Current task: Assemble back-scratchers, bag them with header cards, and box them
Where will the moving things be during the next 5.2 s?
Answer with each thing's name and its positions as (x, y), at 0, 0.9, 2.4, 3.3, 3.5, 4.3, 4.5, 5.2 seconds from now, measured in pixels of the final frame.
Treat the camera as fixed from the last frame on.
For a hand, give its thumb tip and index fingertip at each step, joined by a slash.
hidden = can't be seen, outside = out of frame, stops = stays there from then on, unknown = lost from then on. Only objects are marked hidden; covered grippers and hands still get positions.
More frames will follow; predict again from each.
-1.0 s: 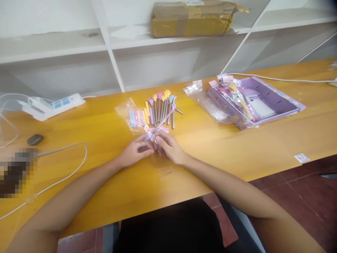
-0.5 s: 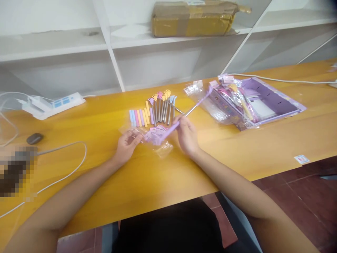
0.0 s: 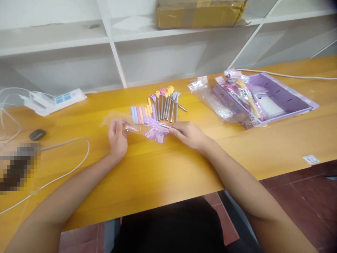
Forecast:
purple back-scratcher: (170, 128) (168, 131) (168, 130) (171, 139) (170, 141) (170, 134) (171, 129) (168, 129)
clear plastic bag: (121, 124) (127, 125) (123, 123) (126, 120) (125, 116) (143, 137) (144, 134) (145, 132)
left hand: (120, 120)/(123, 125) (124, 119)/(125, 125) (125, 117)/(127, 124) (124, 116)/(129, 122) (129, 121)/(130, 124) (145, 145)/(141, 143) (147, 143)/(142, 141) (146, 134)/(142, 125)
right hand: (168, 130)/(173, 136) (165, 134)/(171, 140) (166, 132)/(173, 138) (166, 136)/(173, 150) (164, 138)/(170, 151) (160, 135)/(156, 134) (157, 139)/(162, 135) (167, 133)/(164, 140)

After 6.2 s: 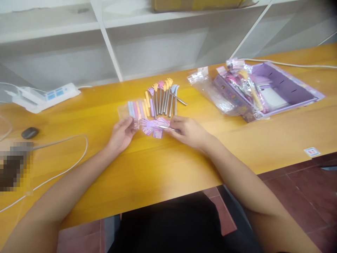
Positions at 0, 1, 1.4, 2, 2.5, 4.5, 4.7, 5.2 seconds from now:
purple back-scratcher: (170, 129) (169, 130) (168, 130) (168, 129) (167, 129) (166, 138) (172, 134) (166, 128)
clear plastic bag: (129, 118) (129, 118) (128, 118) (129, 118) (130, 119) (149, 135) (147, 132) (142, 128)
left hand: (133, 117)/(132, 119) (137, 120)/(135, 121) (136, 121)/(134, 120) (136, 119)/(135, 120) (139, 122)/(136, 121) (149, 139)/(145, 130) (147, 147)/(149, 123) (148, 135)/(145, 133)
right hand: (166, 131)/(167, 133) (165, 133)/(164, 133) (164, 132)/(164, 134) (165, 132)/(165, 134) (164, 133)/(164, 133) (158, 142)/(157, 139) (159, 140)/(160, 140) (158, 132)/(159, 137)

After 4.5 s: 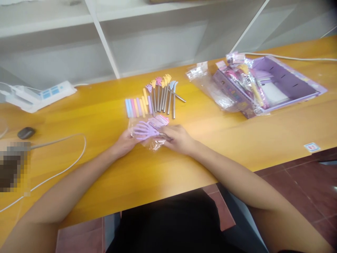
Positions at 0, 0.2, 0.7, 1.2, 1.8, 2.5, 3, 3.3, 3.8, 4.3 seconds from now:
purple back-scratcher: (164, 136) (170, 132) (164, 126) (168, 123) (164, 128) (146, 124) (132, 122) stops
clear plastic bag: (146, 134) (144, 130) (139, 127) (123, 116) (125, 112) (117, 110) (106, 112) (107, 109) (119, 110) (120, 113)
left hand: (146, 138)/(143, 128) (145, 146)/(146, 121) (145, 133)/(143, 131) (132, 119)/(131, 122) (138, 124)/(138, 124) (126, 116)/(127, 118) (132, 118)/(134, 121) (139, 124)/(139, 126) (152, 143)/(155, 143) (151, 138)/(152, 140)
right hand: (155, 140)/(154, 137) (157, 139)/(157, 138) (155, 130)/(157, 135) (166, 123)/(175, 131) (161, 130)/(171, 135) (159, 131)/(166, 136) (156, 137)/(158, 138) (156, 142)/(158, 143) (153, 151)/(161, 143) (153, 147)/(158, 144)

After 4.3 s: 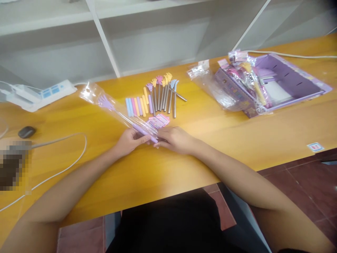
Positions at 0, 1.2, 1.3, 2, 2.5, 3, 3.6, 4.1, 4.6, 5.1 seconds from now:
purple back-scratcher: (130, 121) (132, 117) (131, 116) (127, 115) (130, 114) (131, 111) (162, 147) (155, 179) (158, 189) (157, 188)
clear plastic bag: (120, 112) (126, 110) (124, 109) (119, 106) (121, 103) (126, 102) (163, 142) (155, 177) (157, 183) (157, 181)
left hand: (152, 137)/(152, 139) (152, 136)/(150, 136) (152, 136)/(150, 137) (152, 139)/(150, 137) (154, 145)/(150, 137) (150, 144)/(150, 132) (155, 176)/(153, 167) (151, 135)/(147, 134) (152, 138)/(150, 135) (147, 131)/(148, 131)
right hand: (153, 146)/(158, 143) (156, 141)/(156, 142) (155, 141)/(155, 141) (154, 141)/(156, 141) (153, 138)/(157, 136) (158, 132)/(154, 126) (165, 116)/(167, 127) (151, 154)/(152, 154) (162, 128)/(156, 128) (161, 130)/(155, 131)

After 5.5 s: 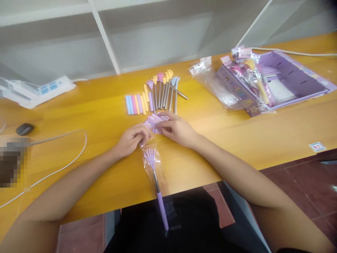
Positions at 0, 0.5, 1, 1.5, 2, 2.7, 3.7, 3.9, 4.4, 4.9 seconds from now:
pink header card: hidden hidden (156, 123) (158, 123) (160, 120) (153, 127) (152, 136) (152, 139) stops
left hand: (148, 132)/(147, 141) (151, 139)/(152, 136) (152, 145)/(155, 138) (147, 130)/(152, 130) (146, 129)/(151, 129) (145, 128)/(151, 130) (145, 129)/(151, 129) (145, 129)/(152, 129) (145, 129)/(149, 131) (144, 128)/(148, 131)
right hand: (161, 129)/(156, 129) (160, 127)/(155, 125) (159, 129)/(157, 120) (162, 124)/(163, 123) (164, 120)/(166, 121) (157, 128)/(158, 124) (157, 133)/(152, 132) (157, 134)/(151, 134) (158, 133)/(152, 135) (159, 134)/(156, 139)

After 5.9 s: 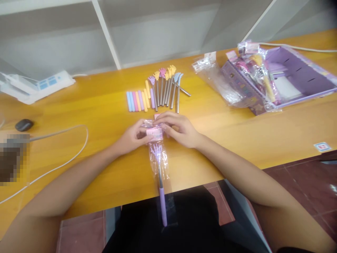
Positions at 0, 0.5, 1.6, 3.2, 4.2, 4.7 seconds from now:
purple back-scratcher: (161, 181) (160, 181) (160, 182) hidden (268, 75) (268, 75)
clear plastic bag: (160, 175) (159, 176) (160, 176) hidden (266, 70) (266, 70)
pink header card: (154, 134) (155, 134) (154, 134) hidden (255, 43) (255, 43)
left hand: (153, 135)/(153, 126) (154, 139)/(155, 128) (154, 136)/(154, 130) (142, 120)/(144, 120) (125, 114)/(131, 110) (124, 110)/(127, 107)
right hand: (162, 127)/(154, 127) (163, 130)/(158, 133) (162, 131)/(163, 139) unknown

